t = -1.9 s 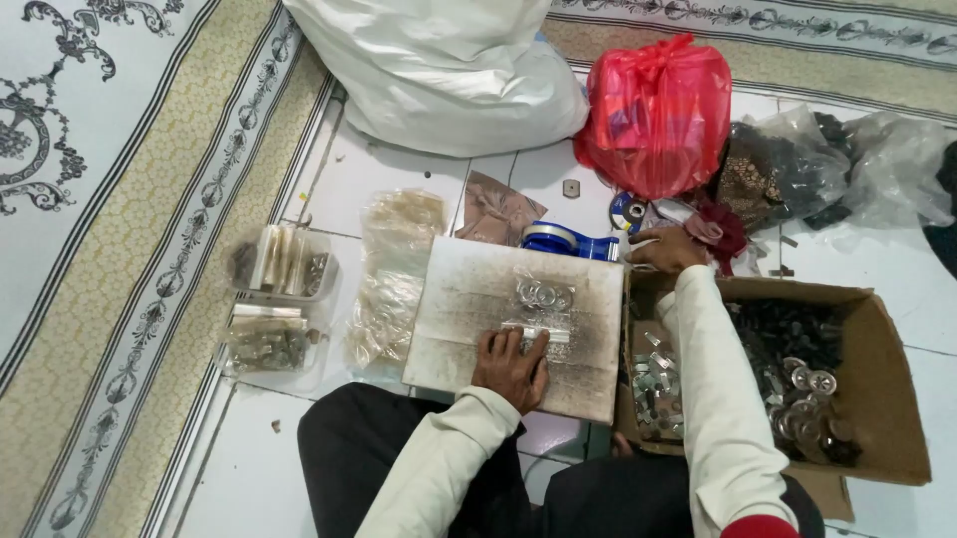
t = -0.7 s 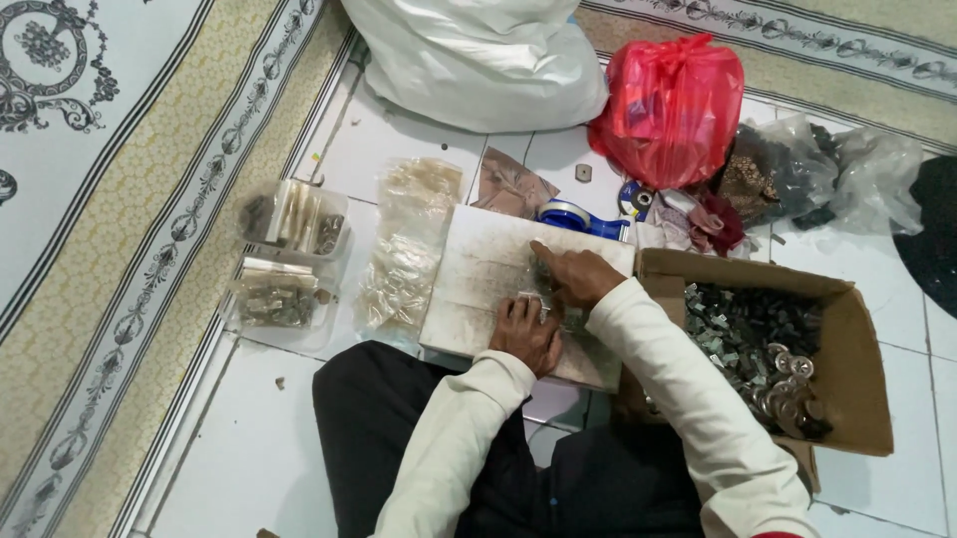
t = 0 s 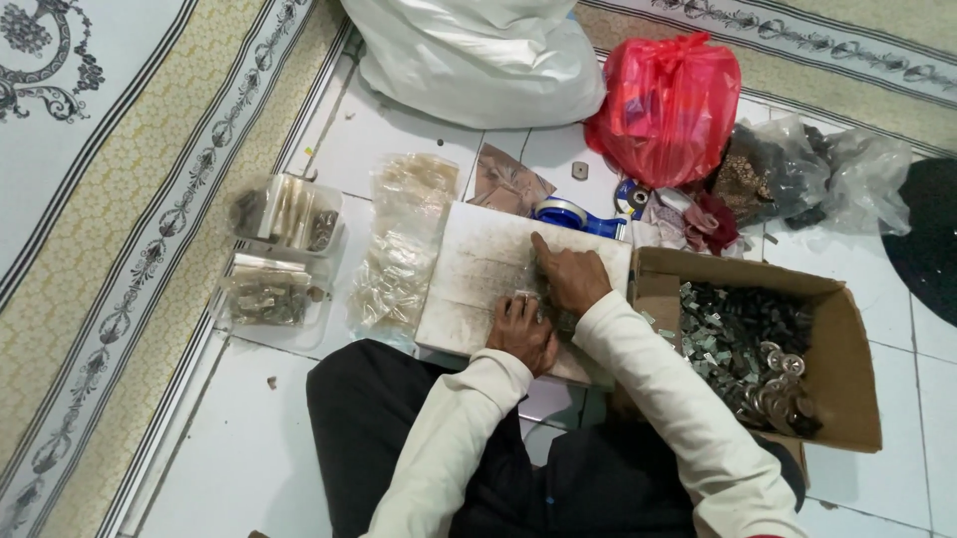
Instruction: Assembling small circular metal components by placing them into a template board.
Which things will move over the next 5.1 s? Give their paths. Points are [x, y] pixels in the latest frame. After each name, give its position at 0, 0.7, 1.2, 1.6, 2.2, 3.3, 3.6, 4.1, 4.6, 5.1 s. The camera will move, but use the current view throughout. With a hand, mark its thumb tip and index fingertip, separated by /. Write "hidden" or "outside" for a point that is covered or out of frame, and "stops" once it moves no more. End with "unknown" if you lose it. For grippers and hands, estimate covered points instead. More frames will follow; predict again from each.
clear plastic packet of metal discs: [538, 288] [555, 288] [559, 288] [555, 297] [504, 327] [304, 223] [306, 226] hidden hidden hidden
left hand: [553, 335]/[542, 330] [539, 318]/[536, 288] [533, 306]/[532, 299] [531, 308]/[531, 298] [482, 339]/[482, 328] [513, 362]/[507, 362] [515, 363]/[519, 358] [500, 364]/[507, 361] [550, 402]/[556, 389] [708, 388]/[717, 381]
right hand: [557, 281]/[535, 233] [588, 317]/[601, 306] [566, 302]/[578, 309] [567, 301]/[569, 313] [508, 337]/[504, 319] [321, 204]/[310, 213] [313, 204]/[301, 198] [499, 326]/[498, 317] [565, 372]/[564, 366] [789, 355]/[781, 359]

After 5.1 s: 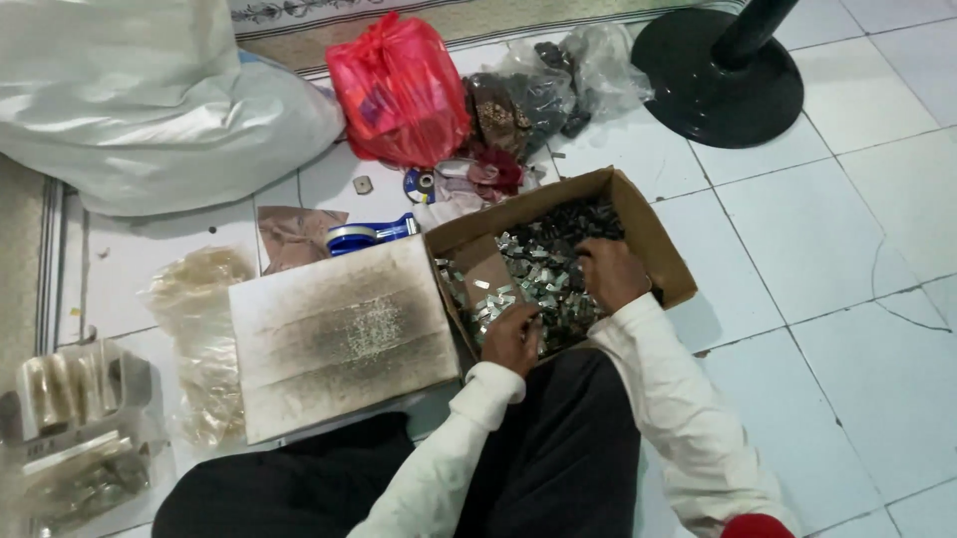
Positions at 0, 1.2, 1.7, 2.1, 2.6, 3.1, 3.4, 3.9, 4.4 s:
round silver metal disc: hidden hidden hidden hidden hidden hidden [362, 321] [268, 305] [255, 309]
round silver metal disc: hidden hidden hidden hidden hidden [592, 240] [430, 293] [311, 296] [289, 300]
left hand: [536, 318]/[541, 308] [624, 278]/[618, 270] [608, 278]/[610, 270] [561, 306]/[558, 300] [549, 321]/[551, 312] [516, 322]/[524, 311] [365, 321]/[368, 316] [274, 305]/[273, 301] [262, 315]/[250, 310]
right hand: [581, 255]/[579, 261] [662, 276]/[664, 282] [661, 258]/[667, 262] [654, 253]/[663, 249] [653, 242]/[663, 240] [593, 235]/[603, 225] [435, 292]/[444, 281] [314, 295]/[319, 284] [339, 305]/[334, 287]

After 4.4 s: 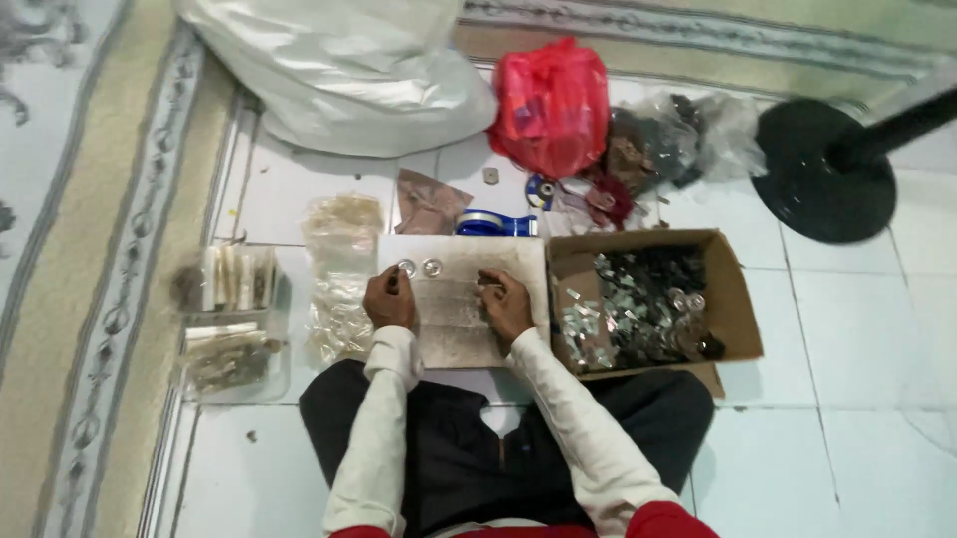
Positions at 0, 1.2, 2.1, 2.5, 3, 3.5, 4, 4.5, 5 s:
round silver metal disc: hidden hidden hidden hidden [703, 285] [490, 256] [487, 263] stops
left hand: [403, 273]/[395, 266] [671, 349]/[667, 348] [700, 318]/[694, 314] [697, 329]/[687, 342] [586, 282]/[581, 278] [456, 248]/[455, 246] [464, 249]/[463, 245] [681, 321]/[682, 316] [693, 339]/[685, 341]
right hand: [484, 288]/[480, 271] [707, 331]/[705, 333] [716, 324]/[721, 317] [739, 316]/[740, 312] [705, 282]/[716, 278] [497, 251]/[496, 242] [506, 248]/[511, 239] [727, 313]/[732, 307] [714, 327]/[714, 327]

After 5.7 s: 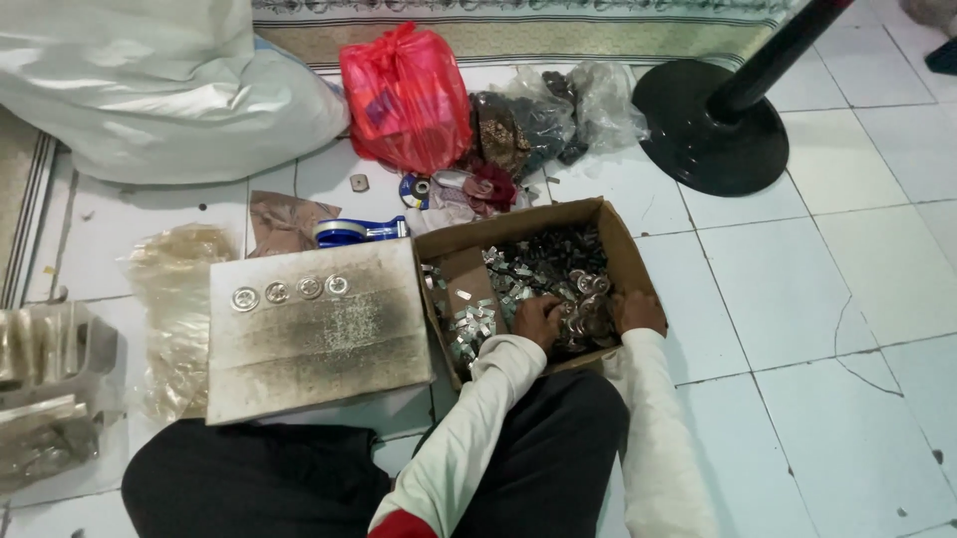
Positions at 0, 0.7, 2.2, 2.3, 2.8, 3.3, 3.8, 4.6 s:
round silver metal disc: hidden [415, 280] [357, 286] stops
round silver metal disc: hidden [481, 270] [382, 283] stops
round silver metal disc: hidden hidden hidden hidden hidden hidden [617, 285] [370, 319]
left hand: [562, 307]/[563, 301] [415, 277]/[413, 270] [528, 302]/[528, 303] [565, 309]/[563, 309] [577, 315]/[578, 313] [596, 321]/[587, 322] [580, 295]/[581, 288] [275, 331]/[273, 324]
right hand: [619, 292]/[627, 309] [485, 272]/[489, 255] [596, 280]/[593, 283] [627, 301]/[626, 303] [608, 315]/[611, 318] [623, 301]/[626, 297] [623, 280]/[630, 276] [372, 317]/[374, 300]

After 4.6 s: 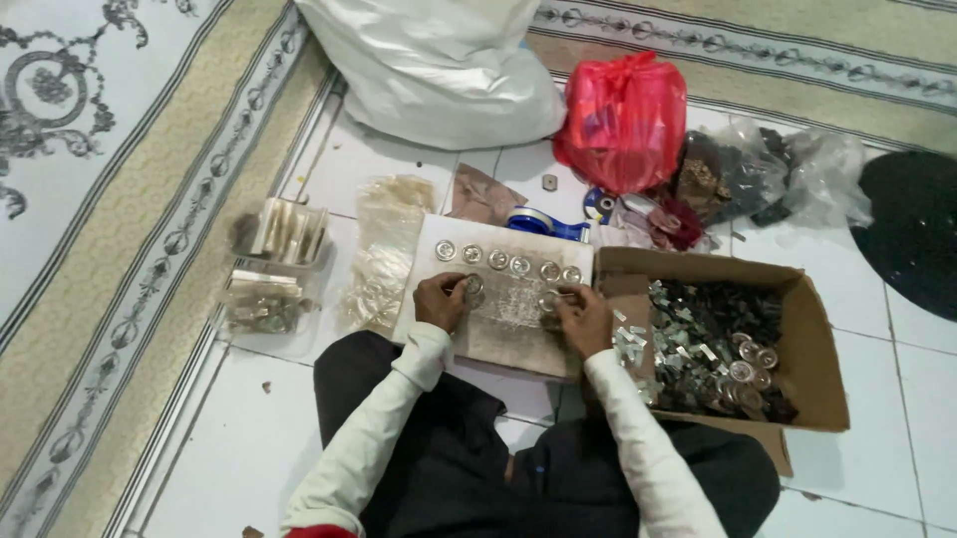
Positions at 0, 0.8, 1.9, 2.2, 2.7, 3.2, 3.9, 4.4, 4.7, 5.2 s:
round silver metal disc: [471, 287] [439, 278] [428, 278] stops
round silver metal disc: [549, 302] [459, 278] stops
left hand: [465, 282]/[464, 276] [440, 286]/[430, 275] [722, 371]/[744, 351] [728, 366]/[740, 354] [745, 353]/[744, 353] [726, 341]/[727, 340] [479, 291]/[477, 282] [485, 302]/[479, 289] [486, 302]/[481, 297] [487, 299]/[487, 291]
right hand: [554, 300]/[560, 286] [456, 285]/[471, 272] [766, 372]/[765, 374] [765, 376]/[769, 379] [773, 370]/[774, 369] [799, 354]/[805, 355] [532, 294]/[536, 287] [511, 303]/[526, 285] [504, 304]/[517, 287] [532, 305]/[543, 287]

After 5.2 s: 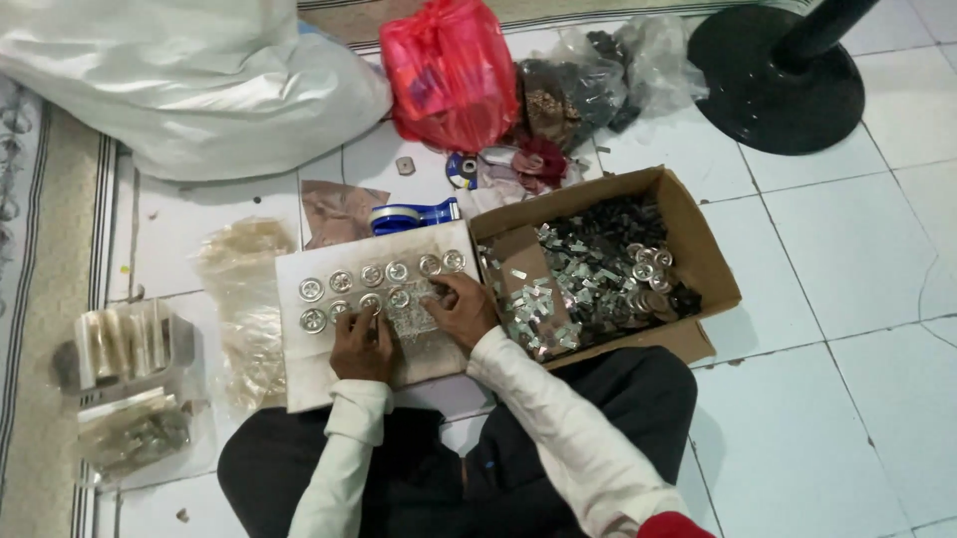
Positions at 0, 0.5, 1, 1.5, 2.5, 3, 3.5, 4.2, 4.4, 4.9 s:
round silver metal disc: hidden hidden hidden hidden [514, 274] [427, 295] stops
round silver metal disc: hidden hidden hidden hidden [633, 241] [453, 297] [456, 293] stops
left hand: [381, 314]/[376, 307] [628, 275]/[635, 255] [639, 274]/[644, 266] [644, 276]/[647, 266] [509, 279]/[507, 276] [426, 298]/[423, 293] [442, 311]/[429, 300] [443, 307]/[434, 299] [523, 295]/[524, 285] [643, 303]/[648, 299]
right hand: [423, 303]/[428, 281] [687, 266]/[686, 262] [679, 279]/[682, 284] [679, 250]/[687, 255] [640, 242]/[647, 235] [460, 296]/[459, 284] [457, 309]/[460, 286] [501, 268]/[502, 256] [608, 239]/[606, 228] [670, 276]/[672, 278]

